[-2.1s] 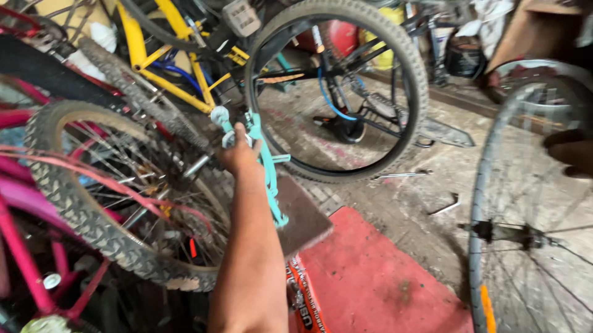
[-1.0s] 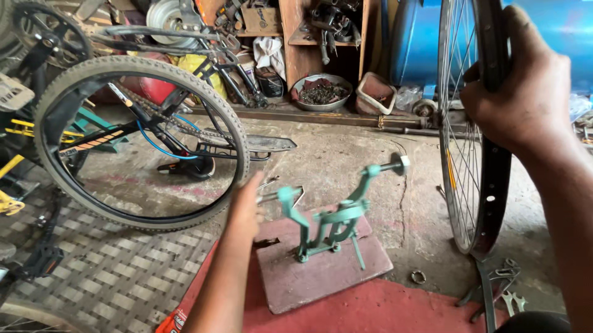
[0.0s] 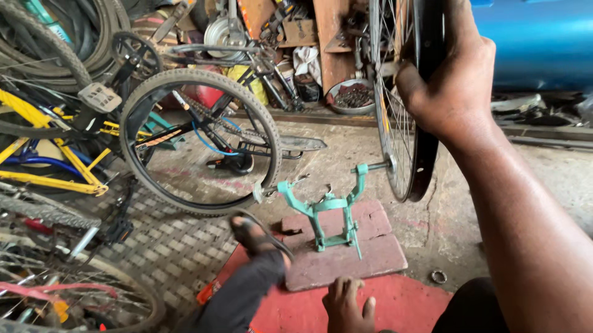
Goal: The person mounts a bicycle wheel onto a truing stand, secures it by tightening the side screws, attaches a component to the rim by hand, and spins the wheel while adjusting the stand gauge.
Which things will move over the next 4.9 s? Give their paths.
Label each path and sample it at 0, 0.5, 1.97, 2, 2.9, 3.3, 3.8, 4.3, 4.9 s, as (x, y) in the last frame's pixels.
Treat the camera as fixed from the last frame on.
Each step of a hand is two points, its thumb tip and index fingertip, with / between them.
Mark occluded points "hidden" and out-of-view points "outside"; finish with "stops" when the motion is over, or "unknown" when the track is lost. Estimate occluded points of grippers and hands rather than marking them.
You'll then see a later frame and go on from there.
tireless black bicycle wheel with orange reflector: (398, 69) (430, 62) (331, 95) (333, 104) (313, 178) (327, 187) (326, 191) stops
left hand: (372, 302)/(362, 285) (352, 234)/(342, 226) (301, 192)/(295, 179) (299, 190)/(293, 177) (307, 203)/(301, 178) (304, 197)/(301, 180) (301, 185)/(310, 182) (311, 193)/(308, 196) (305, 193)/(311, 193)
right hand: (413, 61)/(430, 1) (450, 62)/outside (369, 94)/outside (366, 103)/(397, 17) (312, 175)/(331, 127) (355, 161)/(357, 145) (367, 187)/(364, 166) (376, 174)/(378, 155) (397, 169)/(396, 160)

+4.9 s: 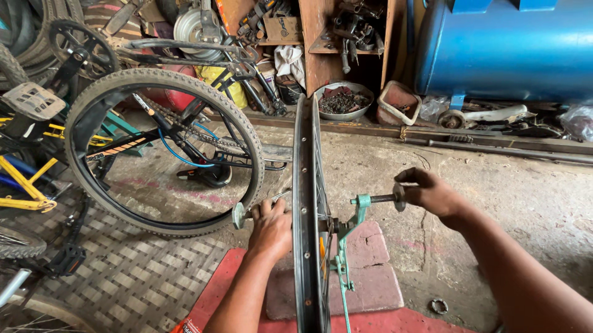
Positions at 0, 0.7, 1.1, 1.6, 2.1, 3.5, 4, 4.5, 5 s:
teal truing stand on a wooden base: (334, 259) (332, 261) (335, 260) (329, 257) (320, 260) (315, 261) (311, 259) (311, 254) (314, 253)
tireless black bicycle wheel with orange reflector: (311, 224) (306, 228) (307, 228) (307, 225) (329, 222) (324, 202) (338, 198) (328, 201) (329, 199)
left hand: (288, 224)/(295, 222) (292, 222)/(284, 198) (284, 219)/(283, 205) (287, 226)/(289, 214) (281, 221)/(288, 219) (274, 208)/(287, 203) (250, 213)/(248, 187) (247, 203)/(252, 199) (249, 209)/(252, 195)
right hand: (397, 194)/(393, 181) (398, 182)/(393, 176) (399, 183)/(395, 180) (350, 217)/(345, 195) (352, 232)/(347, 215) (362, 200)/(374, 218) (360, 210)/(370, 212) (350, 204)/(347, 200) (348, 201)/(350, 195)

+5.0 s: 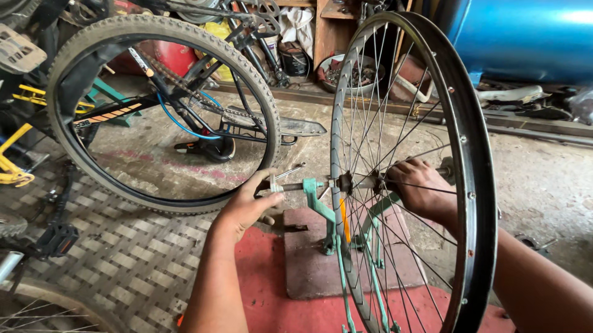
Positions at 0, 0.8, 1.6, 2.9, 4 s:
left hand: (278, 192)/(276, 176) (275, 184)/(270, 186) (270, 174)/(274, 194) (276, 185)/(274, 181) (364, 214)/(346, 150)
right hand: (391, 185)/(391, 178) (393, 181)/(394, 179) (405, 183)/(389, 170) (388, 184)/(389, 173) (385, 192)/(383, 187)

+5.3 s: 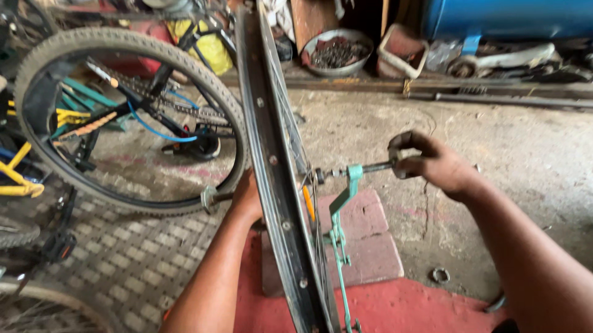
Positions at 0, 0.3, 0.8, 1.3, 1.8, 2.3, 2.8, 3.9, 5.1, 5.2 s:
teal truing stand on a wooden base: (326, 236) (324, 239) (328, 237) (327, 238) (328, 238) (326, 238) (326, 240) (332, 234) (308, 247) (307, 248)
tireless black bicycle wheel with orange reflector: (289, 180) (294, 181) (296, 178) (296, 179) (294, 184) (293, 184) (292, 184) (298, 182) (318, 188) (317, 186)
left hand: (284, 181)/(279, 169) (300, 183)/(285, 175) (299, 184)/(288, 174) (297, 187)/(287, 177) (298, 187)/(285, 172) (296, 181)/(289, 171) (296, 180)/(290, 169) (298, 188)/(290, 176) (271, 203)/(271, 196) (267, 203)/(273, 198)
right hand: (393, 155)/(387, 148) (398, 154)/(392, 150) (400, 152)/(394, 151) (403, 156)/(396, 154) (404, 148)/(399, 155) (406, 149)/(398, 162) (402, 151)/(393, 160) (405, 133)/(405, 175) (345, 184)/(349, 192) (343, 187)/(345, 191)

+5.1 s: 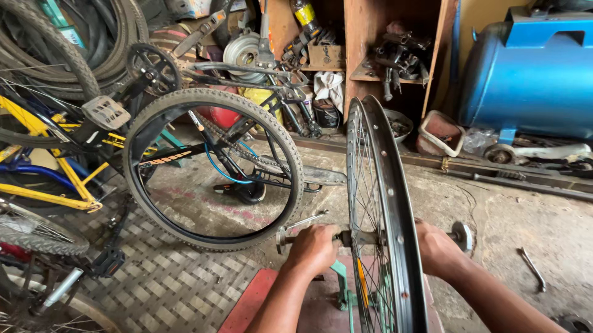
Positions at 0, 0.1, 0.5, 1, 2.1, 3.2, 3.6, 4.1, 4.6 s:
teal truing stand on a wooden base: (363, 291) (363, 292) (367, 313) (364, 302) (365, 298) (386, 283) (390, 284) (382, 288) (391, 287)
left hand: (335, 242)/(334, 237) (331, 243)/(335, 239) (341, 238)/(336, 236) (293, 225)/(276, 208) (275, 214)/(282, 228) (289, 217)/(287, 220) (288, 211)/(290, 207) (277, 208)/(285, 210) (284, 211)/(289, 214)
right hand: (402, 237)/(403, 246) (401, 239)/(401, 244) (399, 238)/(398, 237) (418, 226)/(420, 209) (444, 229)/(440, 214) (452, 225)/(439, 209) (442, 217)/(438, 220) (435, 220)/(434, 223) (441, 227)/(434, 215)

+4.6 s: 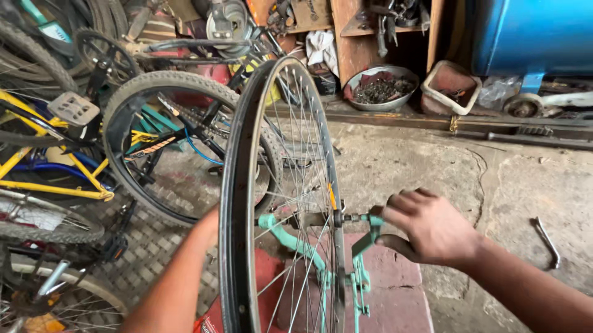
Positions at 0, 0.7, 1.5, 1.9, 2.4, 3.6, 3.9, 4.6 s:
teal truing stand on a wooden base: (341, 277) (340, 282) (323, 295) (308, 328) (308, 310) (324, 289) (327, 275) (324, 262)
left hand: (240, 195)/(248, 197) (249, 200)/(255, 202) (238, 210)/(234, 201) (273, 276)/(275, 262) outside (298, 328)/(305, 317) (303, 329)/(310, 325) (298, 306)/(306, 297)
right hand: (383, 214)/(384, 196) (369, 210)/(390, 212) (352, 215)/(368, 205) (309, 250)/(320, 224) (319, 275)/(331, 245) outside/(373, 332) (360, 329)/(366, 315) (346, 303)/(354, 292)

